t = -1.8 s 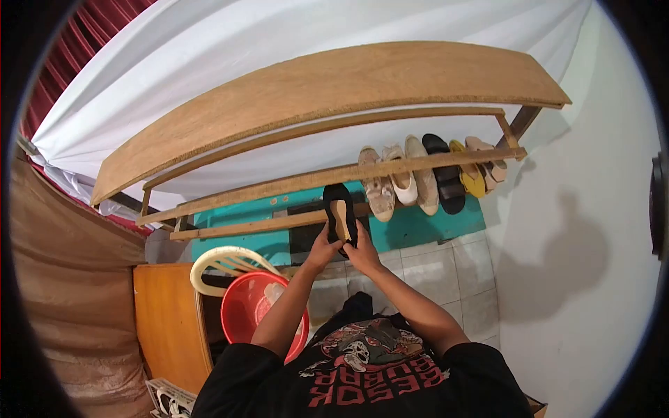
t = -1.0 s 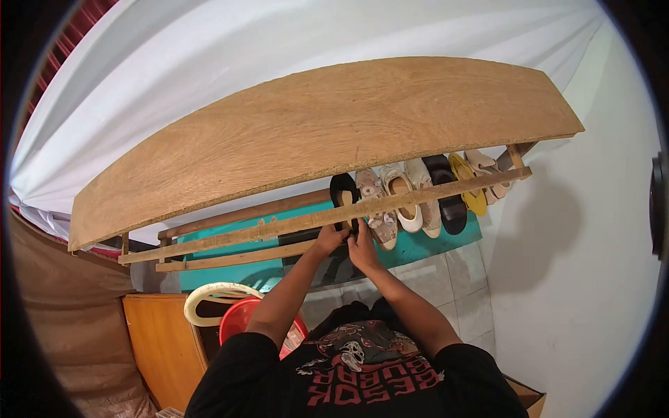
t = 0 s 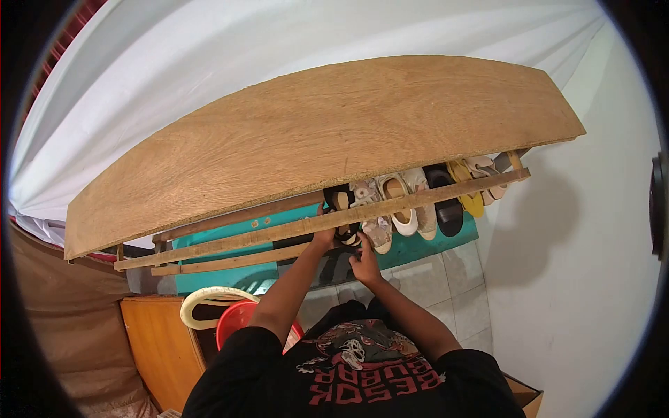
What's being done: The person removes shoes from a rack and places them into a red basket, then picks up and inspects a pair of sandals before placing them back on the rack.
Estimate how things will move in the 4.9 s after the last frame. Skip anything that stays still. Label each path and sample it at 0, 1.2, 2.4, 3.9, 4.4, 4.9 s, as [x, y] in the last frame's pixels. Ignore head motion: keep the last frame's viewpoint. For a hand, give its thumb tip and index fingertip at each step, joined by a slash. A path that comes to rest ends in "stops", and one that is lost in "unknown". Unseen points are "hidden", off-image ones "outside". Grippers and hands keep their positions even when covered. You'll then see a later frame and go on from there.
left hand: [335, 211]/[327, 203] [339, 210]/[331, 207] [305, 235]/[306, 228] outside/[333, 417] [311, 413]/[310, 408] [270, 396]/[270, 391]
right hand: [353, 256]/[362, 230] [362, 261]/[363, 243] [379, 282]/[373, 271] [346, 376]/[336, 372] [361, 341]/[361, 337] [300, 348]/[305, 348]

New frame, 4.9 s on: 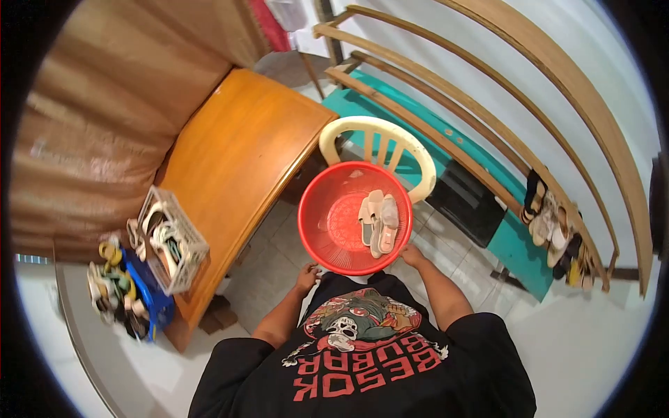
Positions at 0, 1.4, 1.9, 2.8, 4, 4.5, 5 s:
pair of cream mesh shoes: [387, 224] [389, 218] [386, 220] [378, 212] [391, 200] [375, 205] [355, 213]
left hand: [317, 268]/[318, 263] [385, 232]/[375, 225] [384, 235]/[380, 226] [353, 210]/[368, 218] [358, 214]/[378, 228] [350, 214]/[375, 228] [329, 216]/[356, 232]
right hand: [398, 251]/[399, 255] [384, 235]/[398, 231] [385, 235]/[391, 229] [383, 229]/[388, 216] [401, 200]/[410, 185] [389, 203]/[390, 193] [389, 195]/[403, 173]

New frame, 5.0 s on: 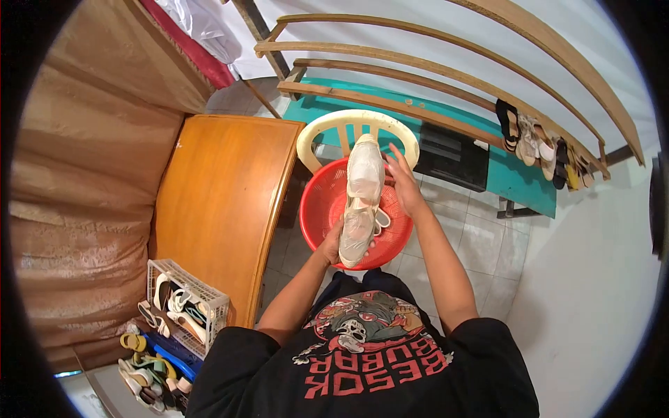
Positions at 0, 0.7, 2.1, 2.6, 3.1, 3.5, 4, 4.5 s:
pair of cream mesh shoes: [362, 201] [325, 231] [434, 295] [442, 257] [473, 206] [492, 183] [509, 159] [504, 126]
left hand: [341, 211]/[371, 217] [308, 231]/[341, 243] [414, 289]/[424, 282] [436, 266]/[436, 255] [464, 224]/[464, 205] [485, 202]/[481, 190] [501, 177]/[495, 165] [495, 141]/[491, 130]
right hand: [390, 168]/[392, 145] [351, 181]/[345, 168] [424, 312]/[447, 288] [434, 278]/[452, 259] [466, 236]/[475, 224] [490, 213]/[495, 203] [510, 189]/[514, 177] [504, 154]/[508, 145]

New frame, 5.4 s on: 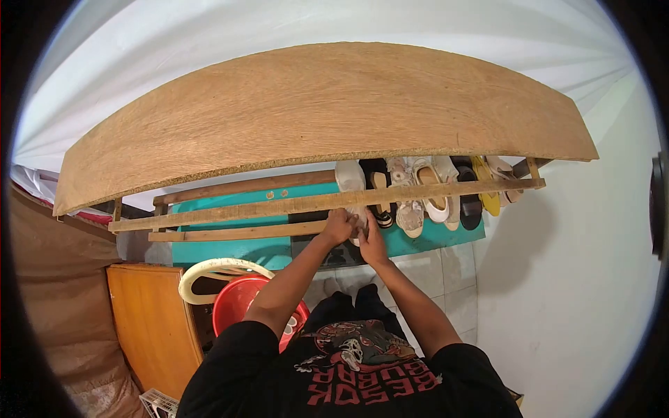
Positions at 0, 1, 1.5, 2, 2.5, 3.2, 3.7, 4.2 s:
left hand: [354, 218]/[348, 212] [353, 210]/[347, 198] [357, 210]/[350, 212] [353, 209]/[349, 218] [342, 231]/[328, 209] [350, 309]/[339, 294] [343, 375]/[335, 370] [325, 405]/[320, 400]
right hand: [360, 232]/[368, 209] [355, 238]/[362, 210] [356, 241]/[363, 214] [356, 240]/[360, 216] [377, 267]/[380, 251] [396, 295]/[393, 280] [380, 329]/[375, 322] [362, 356]/[359, 348]

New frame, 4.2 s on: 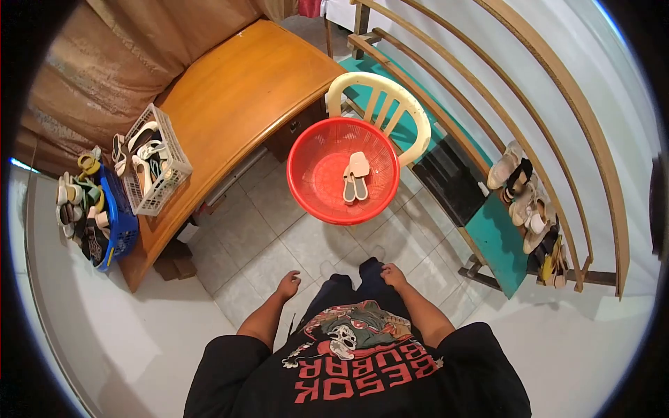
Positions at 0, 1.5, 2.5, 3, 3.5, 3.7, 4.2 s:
pair of cream slides with grey insoles: [356, 177] [356, 177] [352, 151] [353, 120] [349, 109] [354, 99] [354, 111]
left hand: [300, 281]/[300, 272] [337, 174]/[339, 174] [336, 172]/[338, 162] [330, 146]/[341, 132] [331, 118]/[343, 127] [336, 103]/[349, 108] [334, 111]/[348, 113]
right hand: [380, 274]/[383, 267] [362, 181]/[376, 181] [352, 169]/[354, 168] [346, 132]/[345, 134] [339, 128]/[343, 127] [336, 116]/[346, 110] [350, 118]/[375, 118]

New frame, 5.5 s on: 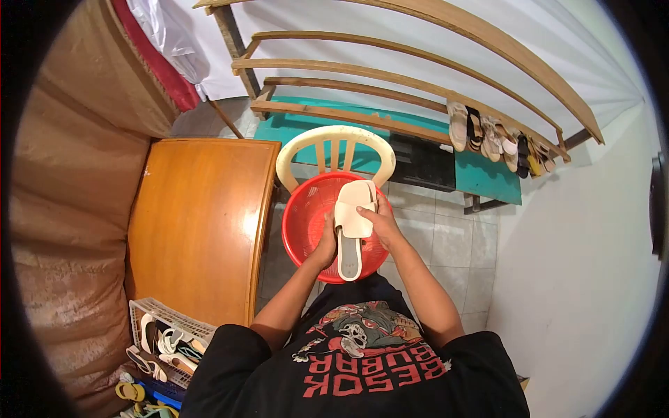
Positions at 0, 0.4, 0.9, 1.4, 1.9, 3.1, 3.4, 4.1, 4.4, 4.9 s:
pair of cream slides with grey insoles: [352, 227] [380, 232] [442, 253] [462, 245] [456, 214] [456, 143] [448, 121] [441, 114] stops
left hand: [328, 212]/[346, 207] [364, 215]/[383, 223] [430, 242]/[440, 245] [450, 230]/[458, 238] [446, 199]/[455, 210] [455, 143]/[443, 141] [445, 119]/[442, 120] [434, 107]/[434, 111] stops
right hand: [359, 205]/[366, 194] [389, 217]/[404, 198] [456, 245]/[463, 222] [489, 233]/[488, 213] [467, 208]/[473, 188] [470, 159]/[464, 149] [456, 139]/[453, 130] [448, 115]/[447, 115] [451, 115]/[446, 117] [451, 120]/[447, 120]

